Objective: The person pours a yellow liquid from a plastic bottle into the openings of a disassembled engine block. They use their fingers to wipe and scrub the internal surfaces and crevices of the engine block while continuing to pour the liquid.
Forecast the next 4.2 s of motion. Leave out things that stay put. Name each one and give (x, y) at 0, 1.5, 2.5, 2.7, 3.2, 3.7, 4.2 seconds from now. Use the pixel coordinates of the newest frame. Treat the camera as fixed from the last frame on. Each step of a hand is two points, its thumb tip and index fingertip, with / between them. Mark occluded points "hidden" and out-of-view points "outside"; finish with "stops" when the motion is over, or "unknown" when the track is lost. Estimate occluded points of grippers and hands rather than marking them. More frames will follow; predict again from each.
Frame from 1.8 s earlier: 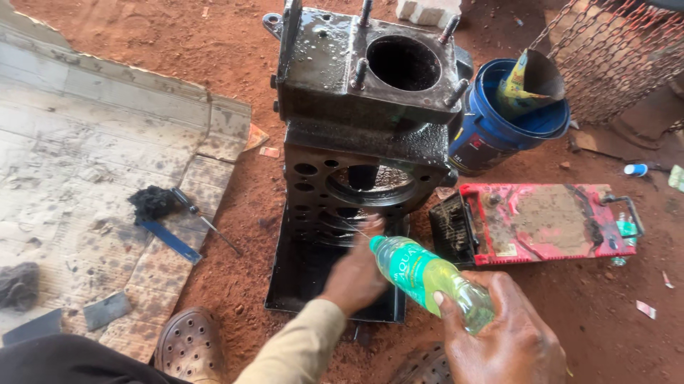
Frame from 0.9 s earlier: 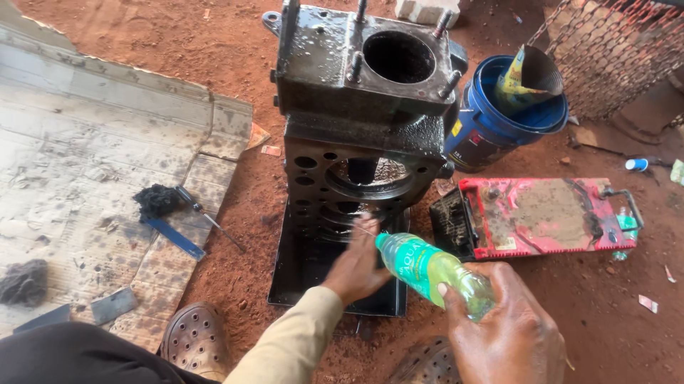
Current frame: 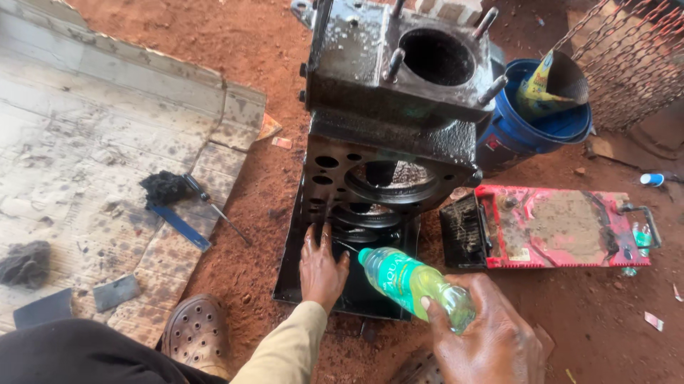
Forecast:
plastic bottle with green label: (417, 286) (407, 271) (402, 268) (407, 269) (403, 263) (389, 270) (384, 267)
left hand: (346, 254)/(323, 223) (327, 241)/(327, 227) (339, 238)/(330, 222) (341, 244)/(331, 225) (345, 246)/(330, 217) (333, 251)/(315, 220) (340, 260)/(317, 231)
right hand: (424, 295)/(452, 275) (414, 288)/(439, 271) (413, 281)/(440, 263) (414, 280)/(441, 261) (415, 283)/(435, 259) (397, 282)/(417, 261) (394, 281)/(413, 261)

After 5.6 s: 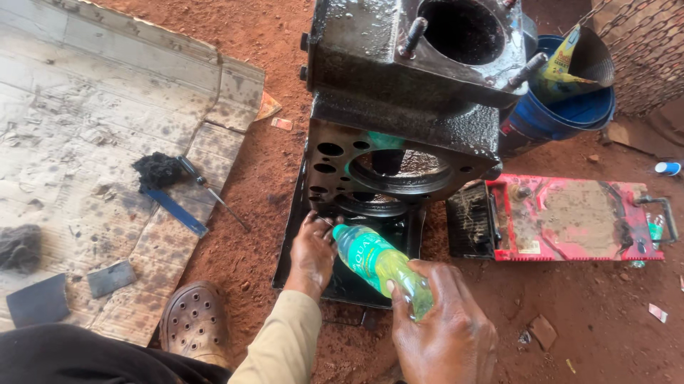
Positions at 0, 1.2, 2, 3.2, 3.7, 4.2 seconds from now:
plastic bottle with green label: (384, 267) (400, 269) (397, 262) (382, 266) (379, 268) (375, 267)
left hand: (323, 226)/(308, 212) (310, 231)/(297, 239) (305, 205)/(293, 207) (308, 211)/(295, 209) (311, 210)/(294, 208) (306, 212)/(296, 216)
right hand: (397, 286)/(417, 267) (410, 284)/(435, 267) (407, 283)/(429, 265) (397, 284)/(420, 269) (392, 288)/(411, 264) (390, 289)/(408, 270)

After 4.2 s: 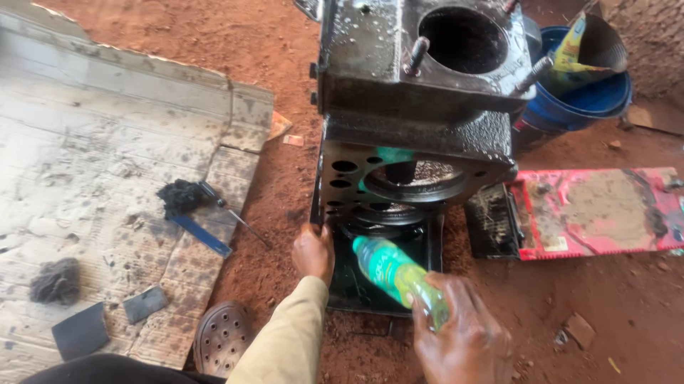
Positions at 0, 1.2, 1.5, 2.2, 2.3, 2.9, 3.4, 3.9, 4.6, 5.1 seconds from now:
plastic bottle with green label: (400, 277) (398, 275) (398, 274) (410, 272) (408, 272) (412, 292) (425, 283) (430, 281) (410, 286) (404, 283)
left hand: (325, 225)/(315, 230) (344, 257)/(324, 228) (332, 238)/(334, 236) (332, 262)/(321, 232) (332, 250)/(323, 228) (333, 237)/(335, 230) (308, 239)/(323, 233) (303, 235)/(318, 232) (313, 237)/(321, 235) (356, 258)/(334, 231)
right hand: (417, 298)/(433, 277) (410, 291)/(428, 268) (409, 293)/(425, 270) (426, 286)/(442, 267) (424, 289)/(442, 265) (426, 308)/(447, 287) (436, 300)/(459, 282) (446, 298)/(466, 283) (426, 305)/(444, 280) (422, 303)/(438, 285)

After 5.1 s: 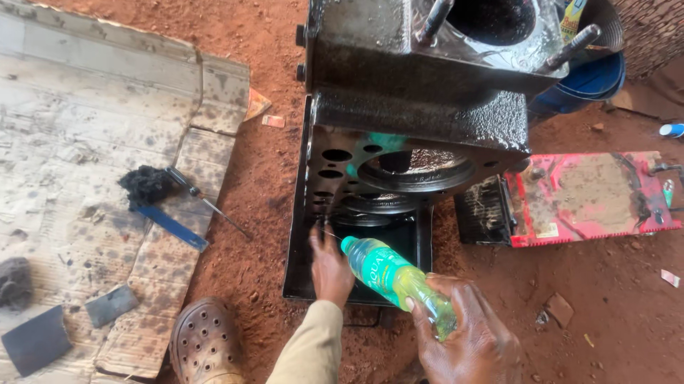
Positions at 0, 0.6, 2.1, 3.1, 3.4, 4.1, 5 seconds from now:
plastic bottle with green label: (399, 283) (402, 279) (439, 289) outside outside outside outside
left hand: (342, 250)/(320, 221) (334, 244)/(313, 219) (362, 219)/(382, 232) (465, 230)/(445, 193) (483, 247)/(447, 194) (491, 240)/(475, 187) (533, 198)/(484, 158)
right hand: (418, 304)/(435, 285) (420, 303)/(437, 281) (453, 302)/(481, 277) outside outside outside outside

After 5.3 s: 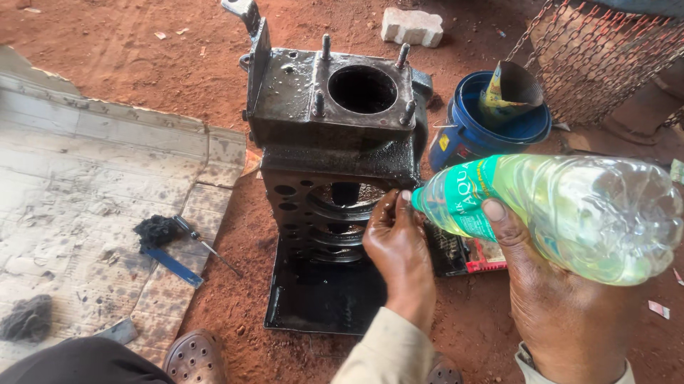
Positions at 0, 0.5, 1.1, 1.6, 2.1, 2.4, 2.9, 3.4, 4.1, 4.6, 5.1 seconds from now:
plastic bottle with green label: (547, 210) (555, 217) (554, 217) (559, 216) (550, 210) (554, 210) (546, 209) (555, 213) (559, 230) (534, 241) (490, 241)
left hand: (405, 193)/(401, 188) (405, 196)/(398, 195) (399, 194)/(401, 195) (393, 206)/(390, 204) (416, 206)/(395, 190) (397, 191)/(393, 188) (396, 192)/(395, 188) (370, 227)/(373, 230) (400, 238)/(392, 192) (401, 248)/(389, 199) (390, 269)/(374, 227)
right hand: (490, 209)/(515, 187) (498, 220)/(529, 199) (490, 221)/(522, 199) (496, 216)/(525, 192) (488, 212)/(519, 192) (494, 212)/(530, 186) (480, 217)/(510, 194) (501, 210)/(533, 186) (506, 223)/(550, 194) (490, 234)/(516, 208) (455, 239)/(501, 215)

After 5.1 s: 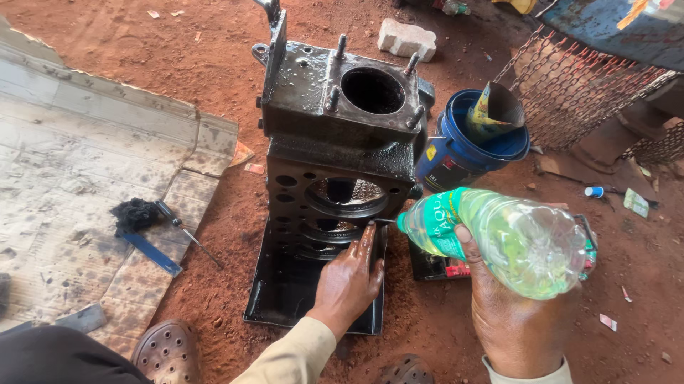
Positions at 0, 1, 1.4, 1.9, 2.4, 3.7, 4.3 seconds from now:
plastic bottle with green label: (493, 235) (477, 235) (470, 234) (474, 234) (478, 233) (462, 235) (449, 239)
left hand: (381, 263)/(369, 221) (369, 276)/(358, 229) (372, 276)/(360, 228) (372, 274)/(361, 226) (371, 273)/(360, 226) (365, 276)/(351, 236) (345, 263)/(339, 276)
right hand: (461, 231)/(505, 211) (444, 232)/(480, 212) (442, 232)/(475, 212) (445, 232)/(477, 215) (447, 231)/(486, 208) (445, 238)/(471, 221) (435, 241)/(459, 225)

